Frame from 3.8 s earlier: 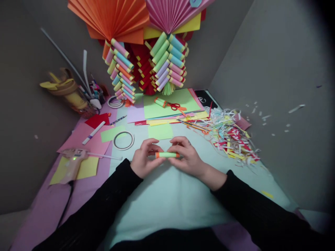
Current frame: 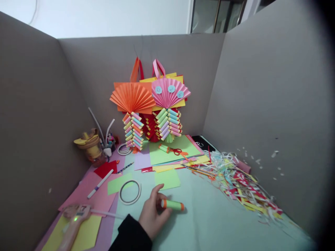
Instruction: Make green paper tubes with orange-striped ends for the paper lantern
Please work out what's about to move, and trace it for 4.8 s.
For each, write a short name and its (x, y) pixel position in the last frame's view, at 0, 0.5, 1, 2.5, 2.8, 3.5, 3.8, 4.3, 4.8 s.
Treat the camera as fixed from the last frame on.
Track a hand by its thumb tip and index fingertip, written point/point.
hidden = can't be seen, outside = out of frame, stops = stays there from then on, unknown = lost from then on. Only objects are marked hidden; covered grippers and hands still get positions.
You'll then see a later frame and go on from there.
green paper tube with orange ends: (173, 205) (173, 203) (167, 192) (166, 186) (166, 186) (166, 187) (166, 187) stops
left hand: (170, 210)/(165, 186) (168, 208)/(162, 186) (164, 196)/(157, 183) (164, 190)/(161, 185) (165, 190)/(159, 183) (164, 190)/(158, 182) (164, 191)/(159, 184) (166, 191)/(160, 183) (165, 192)/(162, 188)

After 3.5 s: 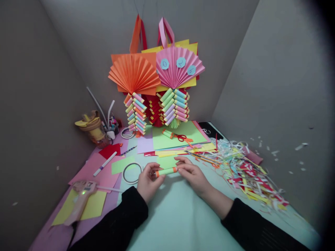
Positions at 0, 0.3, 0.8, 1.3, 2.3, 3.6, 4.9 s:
green paper tube with orange ends: (166, 172) (166, 172) (165, 174) (164, 173) (168, 174) (168, 182) (169, 180)
left hand: (164, 174)/(159, 167) (164, 175)/(159, 168) (166, 176)/(161, 168) (165, 176)/(162, 172) (168, 177)/(166, 173) (169, 185)/(168, 180) (169, 184)/(166, 179)
right hand: (177, 169)/(175, 171) (177, 172)/(173, 171) (172, 179)/(169, 177) (175, 176)/(171, 173) (174, 173)/(174, 174) (174, 182)/(181, 176) (174, 181)/(180, 174)

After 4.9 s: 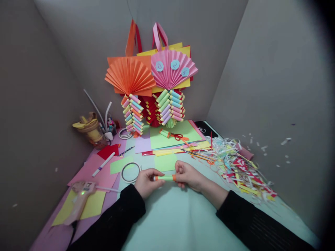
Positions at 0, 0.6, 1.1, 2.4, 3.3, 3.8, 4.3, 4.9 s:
green paper tube with orange ends: (165, 178) (167, 175) (168, 172) (164, 167) (169, 167) (169, 166) (182, 153) (167, 167)
white and green glue stick: hidden hidden hidden (156, 168) (159, 170) (159, 169) (169, 179) (168, 198)
left hand: (166, 181)/(163, 177) (164, 179)/(163, 172) (162, 175)/(161, 169) (159, 170)/(157, 166) (163, 171)/(159, 169) (160, 169)/(158, 168) (161, 177)/(160, 172) (159, 173)/(160, 171)
right hand: (171, 178)/(176, 172) (172, 176)/(174, 175) (176, 175)/(175, 176) (183, 167)/(180, 168) (179, 165)/(180, 168) (177, 162)/(182, 167) (190, 155)/(193, 156) (175, 169)/(175, 169)

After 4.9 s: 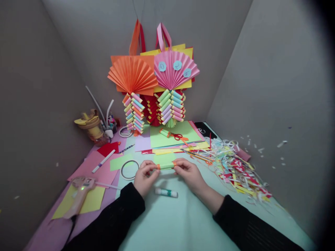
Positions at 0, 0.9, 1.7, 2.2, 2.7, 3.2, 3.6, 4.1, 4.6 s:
left hand: (158, 170)/(159, 169) (158, 169)/(158, 170) (159, 167)/(159, 172) (159, 167)/(160, 172) (157, 166)/(157, 171) (155, 166)/(157, 170) (156, 169)/(155, 172) (160, 172)/(157, 176) (155, 165)/(156, 164)

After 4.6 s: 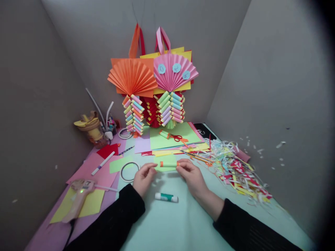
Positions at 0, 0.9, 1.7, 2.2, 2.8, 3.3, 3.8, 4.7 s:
green paper tube with orange ends: (170, 164) (166, 172) (163, 139) stops
white and green glue stick: (166, 197) (166, 197) (166, 197) (166, 197) (172, 202) (131, 158) (127, 157) (124, 159)
small green paper square: (165, 159) (165, 159) (165, 159) (165, 159) (163, 163) (164, 162) (165, 163) (164, 166)
left hand: (155, 167)/(156, 166) (160, 174)/(159, 169) (156, 172)/(156, 162) (156, 173)/(159, 166) (170, 211)/(170, 200) (132, 160)/(131, 158) (135, 166)/(135, 161) (162, 181)/(168, 182)
right hand: (177, 167)/(178, 169) (172, 175)/(172, 167) (165, 140)/(165, 138) (165, 138)/(167, 137) (171, 174)/(166, 160) (172, 168)/(168, 166) (174, 166)/(171, 168) (170, 137)/(168, 136)

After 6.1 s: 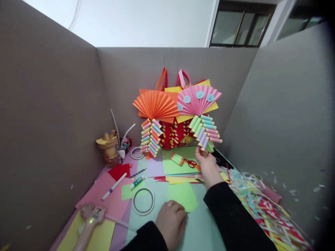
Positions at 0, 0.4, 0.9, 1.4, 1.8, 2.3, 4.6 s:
pink fan paper lantern: (200, 113) (192, 115) (198, 112) (197, 113) (191, 115) (194, 114) (187, 116)
red and gold paper lantern: (178, 134) (175, 133) (186, 134) (181, 133) (174, 134) (178, 136) (168, 134)
right hand: (206, 149)/(207, 147) (187, 145)/(181, 142) (197, 147)/(198, 147) (189, 146)/(192, 144) (180, 141)/(177, 141) (184, 145)/(180, 143) (154, 182)/(151, 177)

